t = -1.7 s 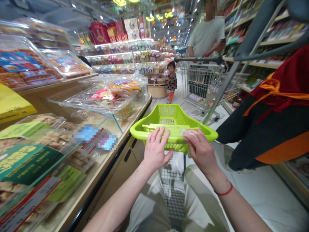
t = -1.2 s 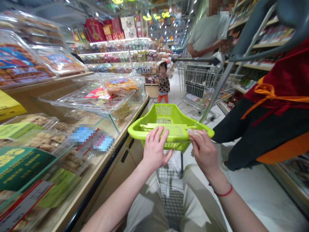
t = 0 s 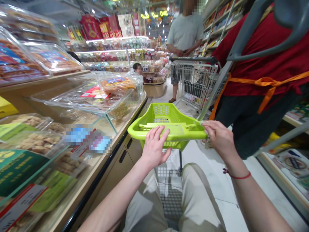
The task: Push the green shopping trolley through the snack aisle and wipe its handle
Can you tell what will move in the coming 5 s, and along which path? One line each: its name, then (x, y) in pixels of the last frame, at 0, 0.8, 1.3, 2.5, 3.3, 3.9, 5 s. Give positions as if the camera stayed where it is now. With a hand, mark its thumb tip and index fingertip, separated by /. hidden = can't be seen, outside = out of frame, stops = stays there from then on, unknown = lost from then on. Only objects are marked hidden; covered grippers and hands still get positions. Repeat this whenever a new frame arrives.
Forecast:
green shopping trolley: (168, 124) (168, 124) (168, 123) (162, 123) (159, 124) (157, 125) (156, 125)
white wet wipe: (205, 129) (197, 129) (183, 127) (166, 126) (152, 131) (148, 127) (162, 138)
left hand: (169, 148)/(169, 131) (166, 146)/(166, 129) (161, 144)/(158, 128) (156, 142)/(154, 129) (151, 142)/(149, 130) (148, 142)/(139, 124) (143, 143)/(141, 125)
right hand: (206, 126)/(201, 126) (198, 134)/(192, 129) (183, 132)/(178, 127) (167, 127)/(164, 125) (152, 137)/(149, 133) (145, 126)/(147, 130) (173, 147)/(160, 144)

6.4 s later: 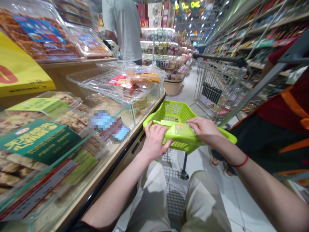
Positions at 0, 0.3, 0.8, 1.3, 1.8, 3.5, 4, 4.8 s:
white wet wipe: (190, 124) (189, 132) (180, 124) (174, 126) (172, 133) (194, 133) (198, 132) (187, 130)
right hand: (190, 124)/(185, 125) (194, 140)/(186, 133) (181, 124)/(176, 124) (177, 128)/(170, 126) (179, 142)/(169, 136) (201, 146)/(191, 134) (199, 130)/(192, 128) (196, 141)/(184, 132)

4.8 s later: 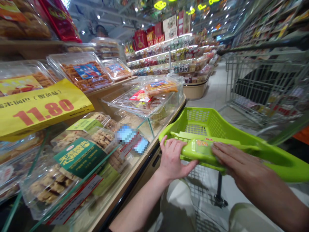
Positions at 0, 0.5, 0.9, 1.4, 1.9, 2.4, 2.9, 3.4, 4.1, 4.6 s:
green shopping trolley: (211, 140) (212, 138) (212, 139) (213, 140) (213, 140) (215, 141) (215, 142) (214, 141) (214, 147) (211, 146)
white wet wipe: (216, 148) (236, 157) (195, 151) (235, 164) (200, 156) (211, 153) (234, 159) (191, 141) (249, 163) (235, 169)
left hand: (198, 160)/(188, 147) (197, 159)/(188, 146) (193, 157)/(190, 146) (195, 159)/(190, 146) (191, 159)/(191, 147) (193, 161)/(192, 149) (199, 161)/(192, 148) (198, 158)/(191, 148) (197, 162)/(187, 148) (190, 167)/(182, 152)
right hand: (233, 165)/(212, 150) (258, 177)/(237, 163) (205, 166)/(191, 157) (257, 181)/(233, 172) (211, 166)/(196, 161) (227, 165)/(206, 160) (244, 167)/(225, 157) (192, 141)/(191, 143) (249, 164)/(238, 153) (240, 185)/(231, 166)

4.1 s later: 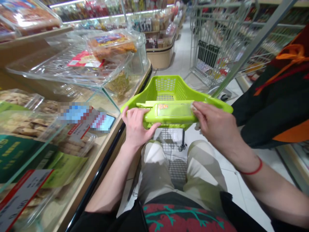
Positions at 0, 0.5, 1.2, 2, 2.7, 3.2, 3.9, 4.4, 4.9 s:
green shopping trolley: (171, 105) (170, 105) (173, 108) (173, 106) (171, 107) (171, 107) (172, 105) (174, 107) (176, 109)
white wet wipe: (195, 111) (185, 117) (169, 122) (156, 122) (191, 140) (194, 139) (177, 131) (169, 119) (214, 118)
left hand: (159, 122)/(150, 113) (154, 128)/(144, 117) (156, 135)/(146, 124) (153, 137)/(154, 120) (151, 135)/(155, 122) (152, 136)/(154, 123) (157, 134)/(156, 123) (159, 132)/(158, 123) (158, 131)/(157, 121)
right hand: (195, 111)/(188, 105) (188, 128)/(181, 115) (175, 137)/(165, 128) (171, 132)/(154, 131) (184, 129)/(164, 130) (185, 127)/(167, 125) (160, 117)/(150, 116) (175, 126)/(166, 116) (214, 123)/(211, 116)

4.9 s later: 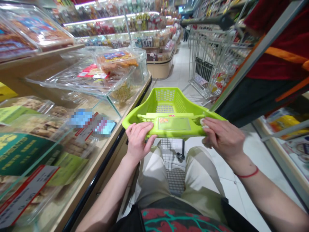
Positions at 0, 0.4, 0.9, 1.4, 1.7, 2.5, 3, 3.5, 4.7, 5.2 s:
white wet wipe: (204, 124) (191, 122) (213, 120) (191, 118) (208, 126) (188, 127) (165, 112) (164, 120) (174, 125) (186, 126)
left hand: (155, 135)/(154, 126) (156, 132)/(154, 126) (156, 129)/(154, 122) (158, 129)/(156, 122) (161, 130)/(160, 123) (162, 131)/(156, 119) (164, 130)/(156, 121) (163, 129)/(158, 121) (163, 130)/(156, 121) (171, 134)/(161, 118)
right hand: (204, 128)/(201, 122) (187, 127)/(187, 120) (220, 117)/(210, 116) (190, 120)/(188, 116) (209, 118)/(203, 116) (184, 127)/(180, 119) (161, 110)/(164, 114) (164, 125)/(159, 118) (172, 119)/(169, 117) (185, 125)/(182, 118)

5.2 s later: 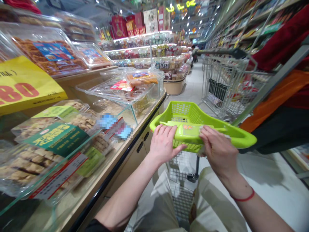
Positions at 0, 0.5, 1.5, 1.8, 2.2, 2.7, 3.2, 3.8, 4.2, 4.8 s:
white wet wipe: (202, 138) (213, 143) (233, 148) (212, 145) (237, 148) (213, 136) (218, 134) (196, 143) (203, 137) (188, 142)
left hand: (186, 145)/(177, 128) (184, 142)/(175, 126) (180, 140)/(173, 126) (178, 140)/(172, 126) (179, 139)/(173, 126) (181, 142)/(174, 126) (183, 141)/(176, 126) (182, 140)/(177, 126) (179, 140)/(177, 124) (181, 140)/(175, 120)
right hand: (201, 137)/(198, 130) (214, 143)/(213, 133) (234, 145)/(235, 135) (212, 147)/(210, 138) (242, 140)/(237, 135) (200, 129)/(195, 125) (190, 123)/(190, 124) (185, 120)/(185, 126) (185, 140)/(178, 129) (182, 122)/(180, 124)

